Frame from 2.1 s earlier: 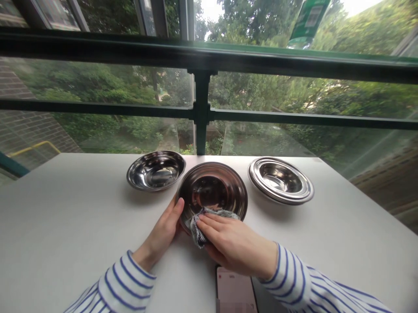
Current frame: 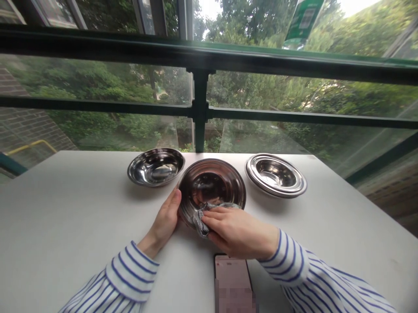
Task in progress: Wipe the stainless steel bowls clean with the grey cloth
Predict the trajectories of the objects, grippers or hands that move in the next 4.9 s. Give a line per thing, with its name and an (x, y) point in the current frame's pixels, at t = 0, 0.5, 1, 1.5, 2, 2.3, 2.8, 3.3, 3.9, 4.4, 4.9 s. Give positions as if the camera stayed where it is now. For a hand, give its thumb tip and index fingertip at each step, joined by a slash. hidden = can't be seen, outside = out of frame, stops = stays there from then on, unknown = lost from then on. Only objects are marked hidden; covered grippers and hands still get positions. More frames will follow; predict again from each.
grey cloth: (205, 217) (201, 214) (197, 211) (197, 207) (195, 209) (202, 213) (196, 208) (195, 207) (196, 208) (196, 214) (198, 217)
right hand: (205, 235)/(196, 222) (201, 233)/(193, 214) (200, 231)/(192, 212) (198, 229)/(191, 208) (195, 230)/(189, 209) (204, 233)/(195, 216) (198, 228)/(192, 209) (198, 226)/(191, 206) (198, 227)/(190, 205) (203, 238)/(192, 215) (204, 239)/(193, 218)

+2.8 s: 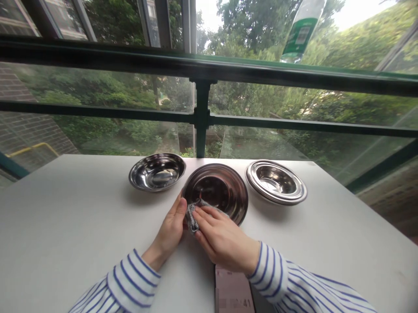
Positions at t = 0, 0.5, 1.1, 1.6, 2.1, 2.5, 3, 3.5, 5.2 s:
grey cloth: (197, 214) (196, 212) (197, 213) (197, 220) (199, 223) (204, 218) stops
left hand: (184, 198)/(189, 184) (186, 199)/(191, 186) (187, 199)/(193, 187) (181, 194)/(188, 182) (179, 193)/(187, 184) (183, 196)/(195, 187) (187, 199)/(195, 188) (189, 199)/(199, 189) (190, 200)/(200, 190)
right hand: (198, 235)/(192, 214) (198, 232)/(191, 212) (199, 233)/(191, 211) (204, 245)/(193, 221) (205, 246)/(193, 224) (209, 238)/(197, 219) (208, 239)/(197, 218) (206, 240)/(195, 220) (207, 239)/(199, 218)

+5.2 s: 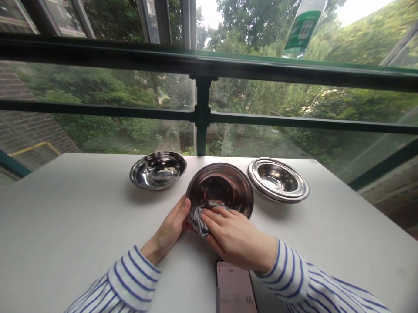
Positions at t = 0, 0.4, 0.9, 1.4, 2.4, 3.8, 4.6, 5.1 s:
grey cloth: (204, 217) (208, 220) (202, 212) (207, 215) (202, 212) (208, 214) (213, 218) (210, 218)

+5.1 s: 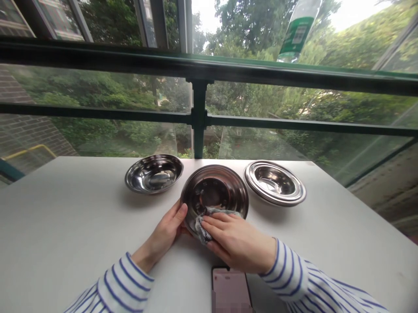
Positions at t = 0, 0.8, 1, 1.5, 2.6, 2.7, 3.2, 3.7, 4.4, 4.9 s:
grey cloth: (207, 223) (213, 224) (197, 221) (202, 223) (212, 222) (202, 223) (198, 218) (202, 219) (208, 219) (201, 212)
right hand: (208, 246)/(199, 225) (215, 245)/(203, 230) (202, 246)/(193, 221) (208, 247)/(196, 224) (214, 244)/(204, 228) (205, 246)/(196, 225) (201, 246)/(194, 218) (203, 240)/(195, 219) (207, 236)/(199, 220) (202, 234)/(196, 215)

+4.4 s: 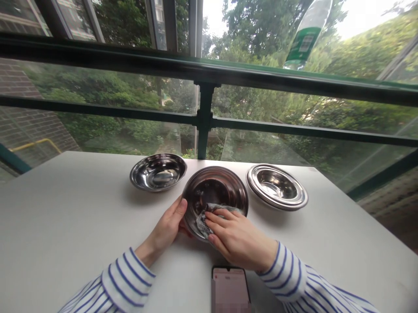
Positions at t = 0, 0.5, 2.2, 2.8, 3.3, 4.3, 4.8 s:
grey cloth: (209, 219) (202, 211) (208, 222) (214, 219) (201, 219) (203, 218) (208, 219)
left hand: (192, 201)/(197, 193) (195, 203)/(200, 197) (183, 197)/(196, 191) (190, 202)/(197, 192) stops

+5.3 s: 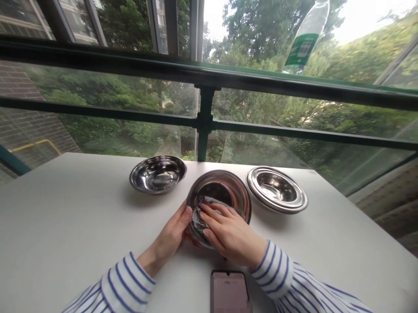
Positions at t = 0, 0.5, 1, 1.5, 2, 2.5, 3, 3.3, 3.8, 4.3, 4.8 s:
stainless steel bowl: (219, 208) (216, 207) (217, 209) (215, 206) (214, 204) (212, 206) (211, 207) (211, 205) (210, 207) (210, 204) (211, 202)
grey cloth: (203, 214) (207, 220) (203, 224) (210, 225) (207, 223) (204, 225) (212, 225) (203, 225) (208, 228) (207, 226) (203, 224)
right hand: (208, 234)/(200, 217) (209, 236)/(201, 221) (205, 243)/(195, 228) (208, 247)/(197, 228) (208, 246)/(198, 226) (205, 251)/(196, 228) (211, 248)/(202, 230) (204, 250)/(195, 227) (207, 254)/(197, 233) (207, 242)/(198, 229) (205, 247)/(199, 227)

